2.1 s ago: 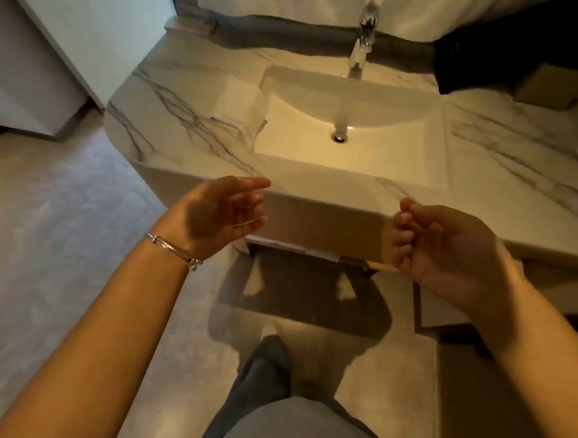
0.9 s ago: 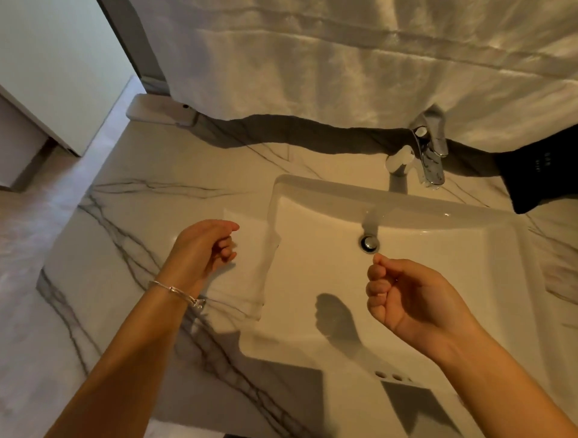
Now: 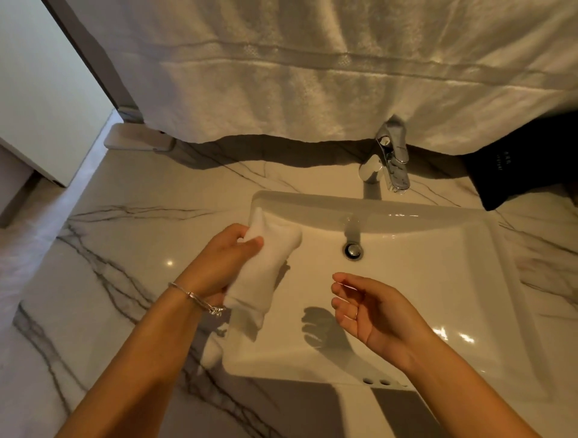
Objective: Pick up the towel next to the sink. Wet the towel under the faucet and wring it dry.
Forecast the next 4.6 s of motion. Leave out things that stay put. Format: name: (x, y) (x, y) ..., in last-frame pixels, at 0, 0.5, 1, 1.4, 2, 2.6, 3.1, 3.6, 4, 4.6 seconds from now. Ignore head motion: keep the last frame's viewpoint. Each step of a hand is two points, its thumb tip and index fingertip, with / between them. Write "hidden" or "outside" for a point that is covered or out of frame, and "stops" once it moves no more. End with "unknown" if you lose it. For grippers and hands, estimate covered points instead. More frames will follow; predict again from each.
small white towel: (263, 266) (443, 315) (491, 313) (437, 289) (454, 264) (436, 304) (422, 303) (446, 308) (428, 315) (443, 294)
left hand: (260, 237)/(262, 239) (428, 272)/(420, 260) (434, 276)/(450, 273) (417, 293)/(398, 240) (418, 273)/(434, 240) (398, 336)/(405, 298) (409, 327)/(416, 316) (395, 290)/(423, 278) (428, 362)/(430, 342) (416, 278)/(425, 256)
right hand: (346, 283)/(330, 279) (506, 312)/(453, 282) (519, 286)/(525, 282) (482, 292)/(454, 270) (494, 280)/(492, 255) (484, 319)/(463, 283) (467, 309)/(442, 286) (480, 341)/(449, 336) (472, 306)/(460, 291) (462, 337)/(456, 329)

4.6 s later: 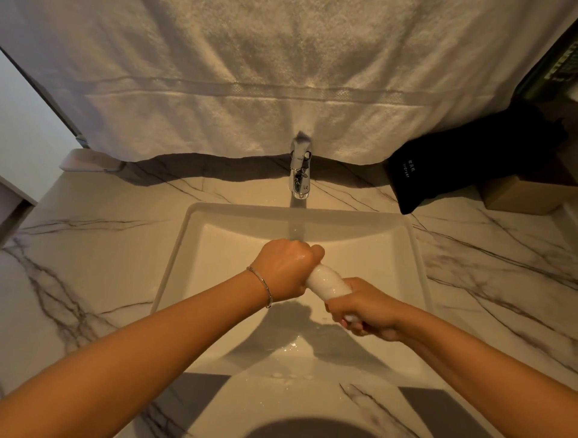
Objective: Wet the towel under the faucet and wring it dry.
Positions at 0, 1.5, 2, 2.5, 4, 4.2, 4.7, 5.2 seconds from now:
small white towel: (326, 283) (329, 280) (331, 271) (325, 274) (319, 291) (321, 298) (320, 302) (324, 293)
left hand: (304, 270)/(316, 251) (314, 287)/(318, 268) (336, 304)/(324, 295) (304, 261)/(316, 248) (302, 279)/(313, 263) (305, 287)/(312, 271) (303, 291)/(310, 275) (309, 305)/(311, 283)
right hand: (331, 319)/(328, 312) (340, 294)/(343, 286) (351, 270)/(341, 243) (318, 295)/(319, 289) (314, 321)/(316, 311) (317, 327)/(318, 319) (317, 330)/(319, 325) (333, 314)/(338, 299)

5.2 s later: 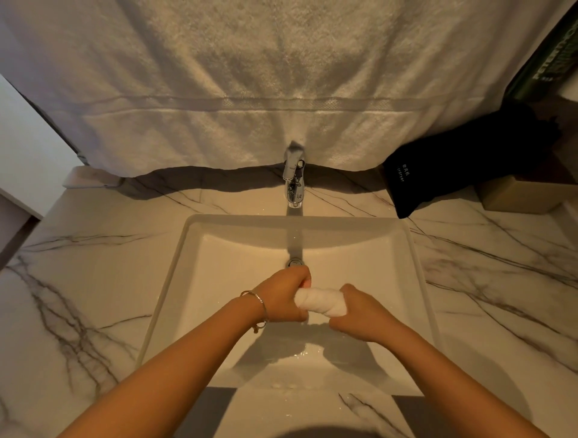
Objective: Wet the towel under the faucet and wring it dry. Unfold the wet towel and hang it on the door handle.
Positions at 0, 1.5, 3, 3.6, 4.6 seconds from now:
small white towel: (321, 302) (343, 255) (354, 231) (510, 364) hidden
left hand: (305, 315)/(307, 292) (304, 259)/(306, 258) (280, 224)/(293, 221) (427, 207)/(433, 216) unknown
right hand: (330, 323)/(335, 307) (384, 216)/(374, 208) (460, 220)/(456, 221) outside unknown

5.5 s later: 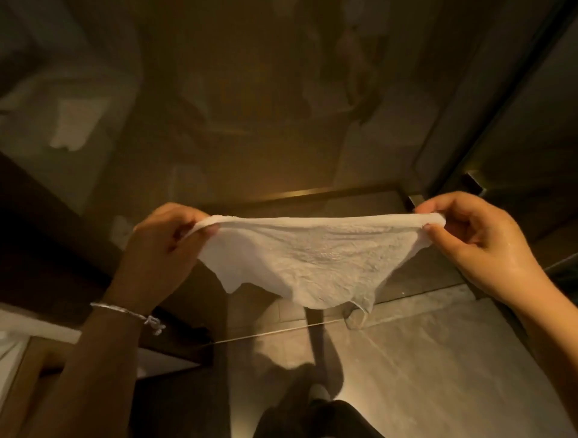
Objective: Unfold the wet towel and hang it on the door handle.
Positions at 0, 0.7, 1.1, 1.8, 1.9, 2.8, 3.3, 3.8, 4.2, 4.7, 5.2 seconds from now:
small white towel: (316, 256) (307, 239) (304, 247) (303, 249) (304, 251) (303, 258) (301, 243) (305, 243) (302, 247) (298, 245) (292, 244)
left hand: (218, 223)/(219, 230) (242, 223)/(230, 211) (247, 228)/(240, 243) (223, 266)/(229, 262) (222, 267)/(228, 264) (232, 272)/(232, 266) (219, 259)/(221, 254) (208, 243)/(209, 239) (212, 235)/(195, 231) (225, 247)/(235, 234) (220, 223)/(226, 222)
right hand: (424, 224)/(415, 210) (379, 195)/(381, 192) (361, 207)/(369, 222) (368, 232)/(364, 223) (370, 235)/(367, 229) (354, 263)/(351, 259) (374, 231)/(365, 237) (391, 202)/(389, 208) (383, 217)/(394, 201) (367, 225)/(360, 215) (373, 222)/(377, 221)

